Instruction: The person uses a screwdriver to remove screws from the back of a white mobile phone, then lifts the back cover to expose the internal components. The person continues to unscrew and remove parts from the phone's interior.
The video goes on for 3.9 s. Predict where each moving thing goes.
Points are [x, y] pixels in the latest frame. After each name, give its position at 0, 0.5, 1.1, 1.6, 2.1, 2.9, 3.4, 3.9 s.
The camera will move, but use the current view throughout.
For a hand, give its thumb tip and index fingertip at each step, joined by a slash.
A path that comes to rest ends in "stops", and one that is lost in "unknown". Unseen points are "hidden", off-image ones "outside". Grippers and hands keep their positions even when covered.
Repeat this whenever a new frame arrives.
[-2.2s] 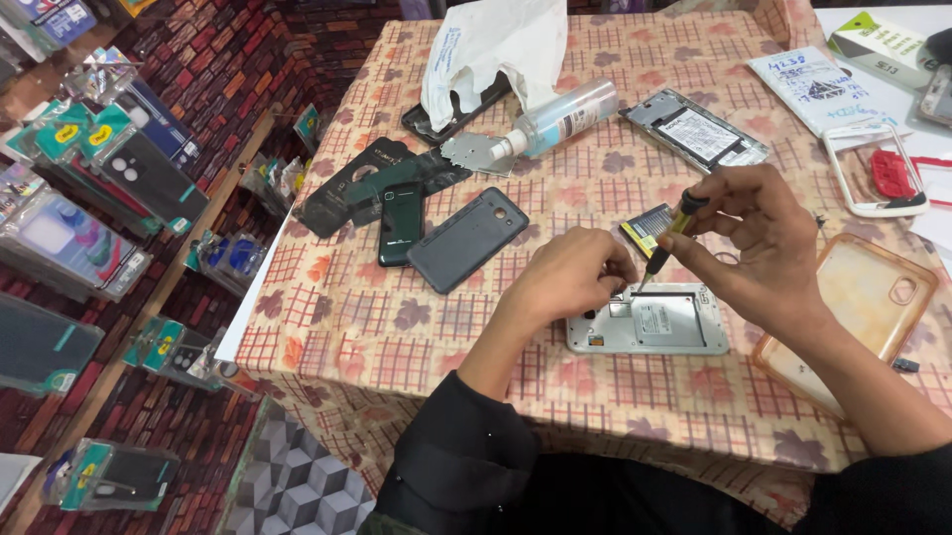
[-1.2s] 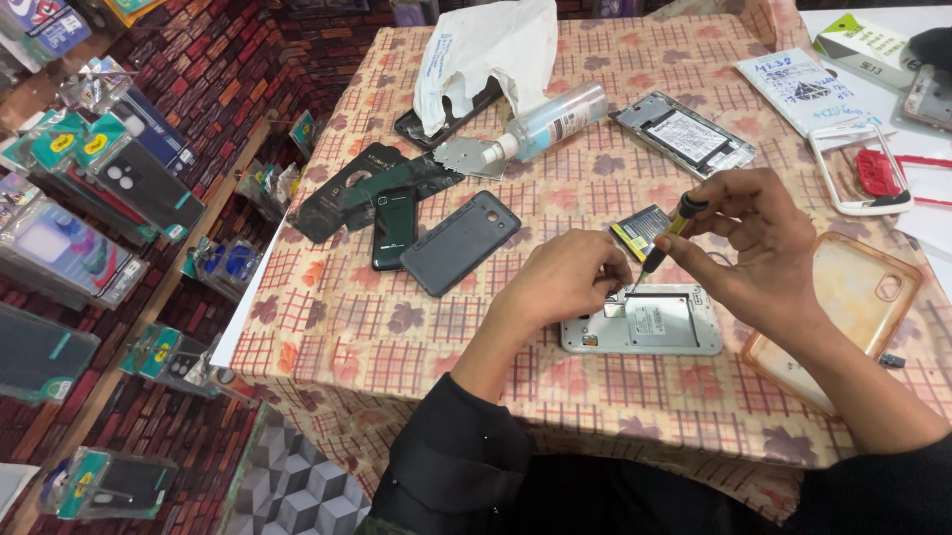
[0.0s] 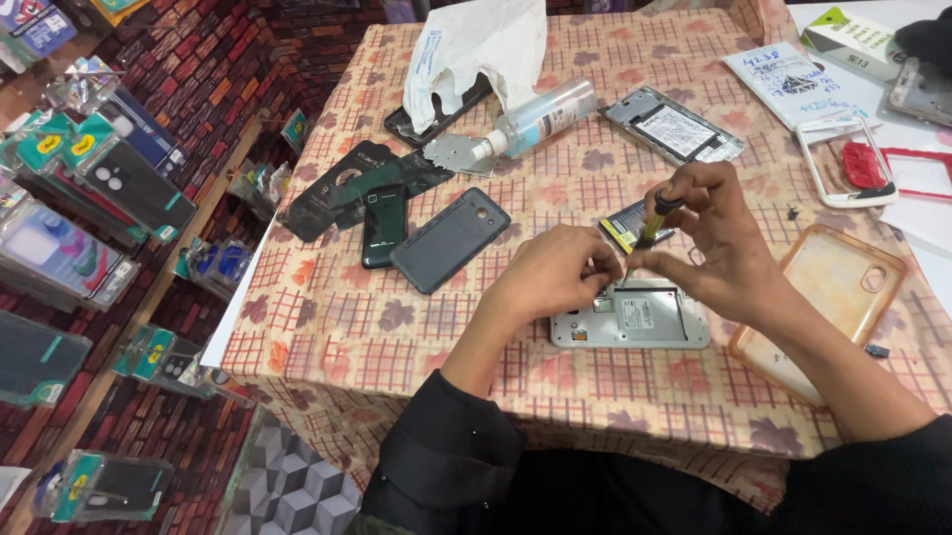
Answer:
black and yellow-green screwdriver: [649, 232] [653, 236] [648, 233] [653, 233] [642, 232] [760, 155] [790, 140] [664, 265]
left hand: [599, 282]/[611, 277] [603, 283]/[616, 279] [605, 282]/[616, 275] [604, 275]/[619, 269] [612, 289]/[609, 275] [654, 288]/[643, 273] [784, 333]/[781, 315] [590, 247]/[581, 234]
right hand: [639, 259]/[672, 196] [642, 257]/[676, 197] [648, 255]/[679, 199] [648, 256]/[679, 201] [652, 248]/[665, 191] [759, 167]/[837, 90] [788, 152]/[866, 73] [672, 276]/[679, 217]

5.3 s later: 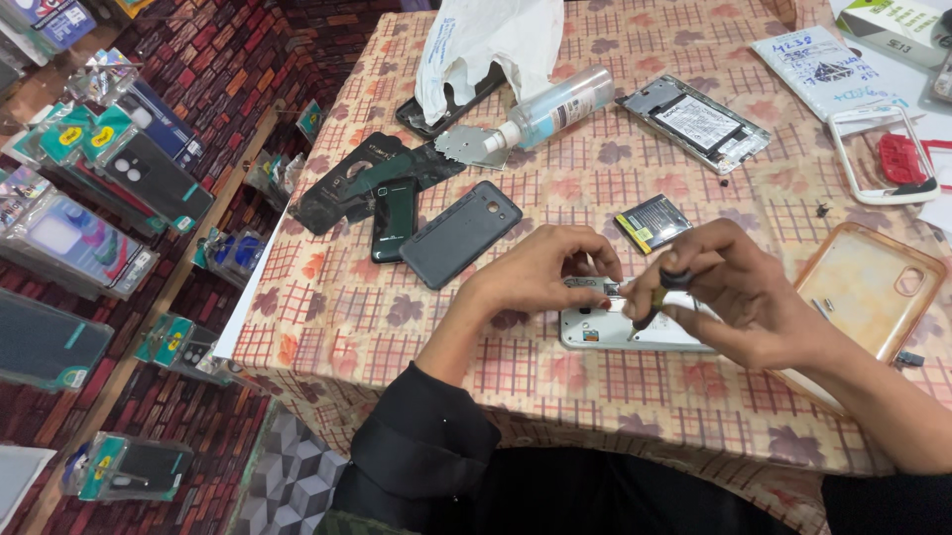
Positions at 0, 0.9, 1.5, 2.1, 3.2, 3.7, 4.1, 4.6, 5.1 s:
black and yellow-green screwdriver: [656, 299] [656, 292] [652, 289] [652, 292] [676, 251] [680, 252] [682, 252] [674, 252] [693, 234]
left hand: [608, 307]/[615, 277] [616, 339]/[622, 317] [611, 339]/[619, 323] [614, 340]/[618, 320] [618, 342]/[623, 330] [611, 339]/[623, 310] [608, 339]/[620, 318] [610, 342]/[622, 318] [620, 329]/[623, 311]
right hand: [668, 324]/[672, 270] [674, 302]/[686, 262] [666, 312]/[678, 258] [658, 321]/[668, 258] [681, 277]/[718, 195] [683, 279]/[718, 195] [684, 280]/[719, 194] [679, 283]/[709, 199] [693, 260]/[740, 167]

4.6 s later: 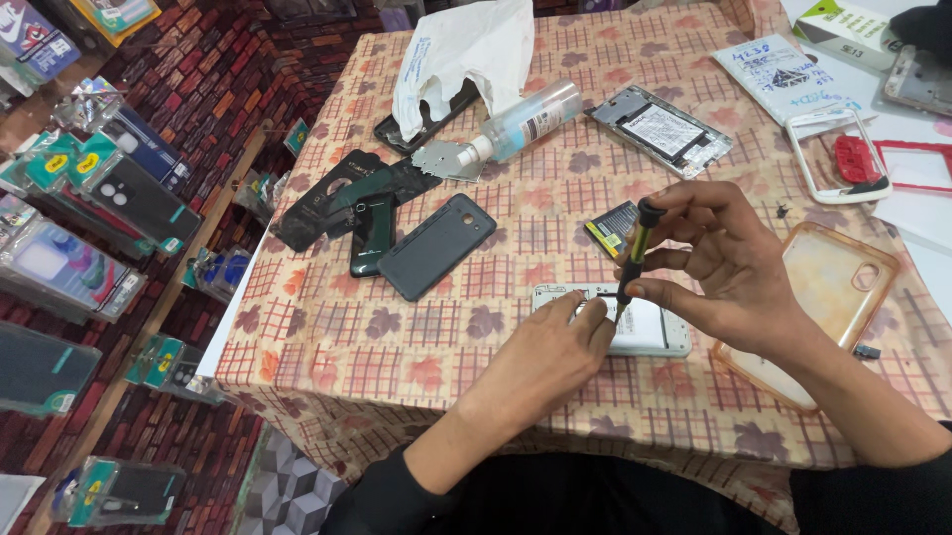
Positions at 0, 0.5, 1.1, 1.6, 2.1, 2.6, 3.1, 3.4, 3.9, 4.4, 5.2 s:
black and yellow-green screwdriver: [634, 257] [651, 239] [755, 146] [749, 151] [622, 260] [597, 276] [579, 292] [571, 292] [560, 287] [564, 293] [560, 300]
left hand: [580, 346]/[591, 322] [588, 333]/[589, 315] [745, 341]/[767, 310] [744, 344]/[760, 317] [538, 355]/[539, 304] [568, 362]/[560, 281] [571, 361]/[559, 283] [567, 360]/[563, 285] [569, 363]/[561, 292] [563, 364]/[563, 283] [561, 365]/[560, 288]
right hand: [640, 287]/[663, 205] [652, 264]/[690, 174] [739, 170]/[838, 77] [731, 179]/[821, 86] [616, 289]/[645, 207] [593, 304]/[620, 228] [578, 326]/[606, 260] [567, 322]/[581, 254] [565, 315]/[569, 250] [574, 317]/[581, 259] [571, 320]/[574, 270]

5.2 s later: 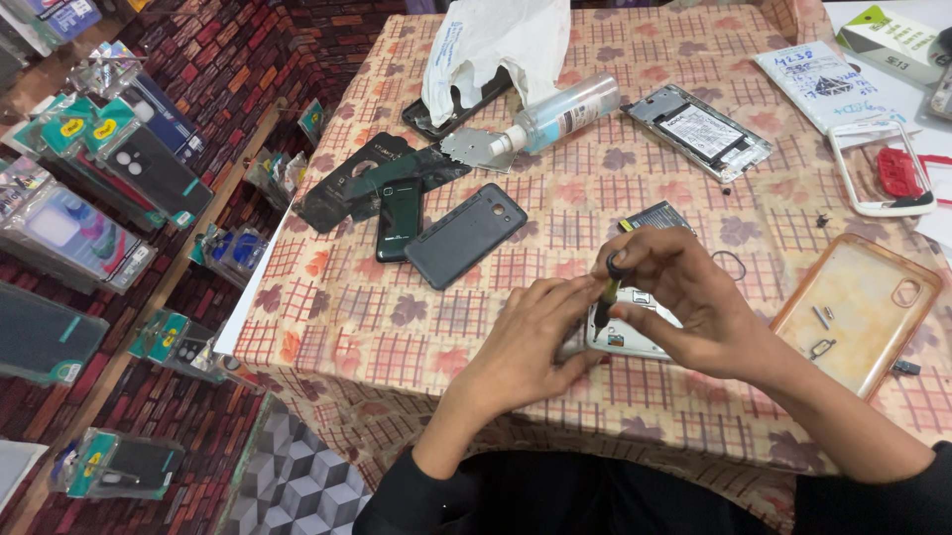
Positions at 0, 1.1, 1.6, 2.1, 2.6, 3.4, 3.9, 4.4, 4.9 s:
black and yellow-green screwdriver: [607, 297] [618, 290] [637, 273] [755, 187] [789, 154] [654, 231] [643, 245] [639, 254] [630, 258]
white phone with open back: [654, 325] [662, 324] [673, 326] [673, 326] [673, 326] [692, 324] [679, 326] stops
left hand: [593, 363]/[596, 285] [583, 350]/[583, 327] [580, 357]/[593, 316] [636, 351]/[630, 331] [772, 369]/[802, 344] [626, 348]/[592, 246] [630, 378]/[593, 257] stops
right hand: [615, 318]/[625, 268] [629, 301]/[641, 254] [652, 278]/[676, 225] [762, 194]/[830, 128] [801, 163]/[875, 83] [653, 235]/[696, 179] [640, 250]/[679, 191] [637, 265]/[674, 209] [623, 277]/[652, 218]

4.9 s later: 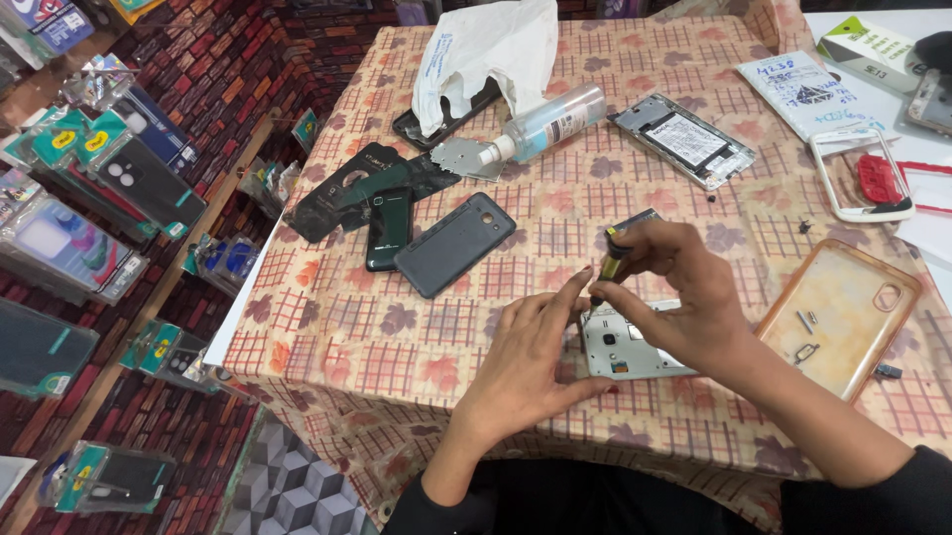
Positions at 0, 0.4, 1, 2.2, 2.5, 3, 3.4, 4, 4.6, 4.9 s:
left hand: [615, 391]/[579, 270] [612, 390]/[565, 267] stops
right hand: [601, 290]/[626, 234] [601, 303]/[608, 247] [602, 296]/[615, 248] [598, 298]/[621, 240] [597, 302]/[622, 245] [604, 291]/[623, 236] [611, 279]/[638, 226] [616, 276]/[644, 225] [598, 299]/[610, 241] [594, 303]/[609, 239]

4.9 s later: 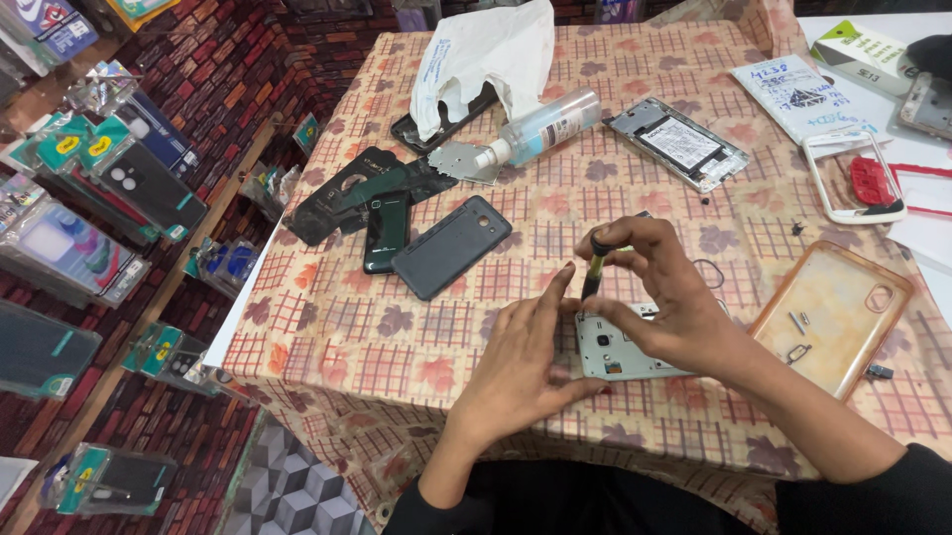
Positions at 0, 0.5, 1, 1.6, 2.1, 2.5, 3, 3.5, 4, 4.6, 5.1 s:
black and yellow-green screwdriver: [592, 275] [619, 249] [631, 245] [626, 253] [607, 268] [613, 251] [589, 288] [599, 310] [610, 280] [610, 266] [606, 262]
left hand: [606, 393]/[558, 268] [555, 338]/[575, 301] [564, 328]/[577, 315] [569, 321]/[573, 305] stops
right hand: [593, 304]/[606, 240] [627, 264]/[656, 202] [635, 260]/[666, 196] [626, 271]/[655, 209] [606, 290]/[626, 229] [610, 277]/[635, 199] [590, 317]/[590, 272] [593, 333]/[609, 295] [601, 304]/[642, 259] [602, 286]/[637, 229] [602, 284]/[627, 220]

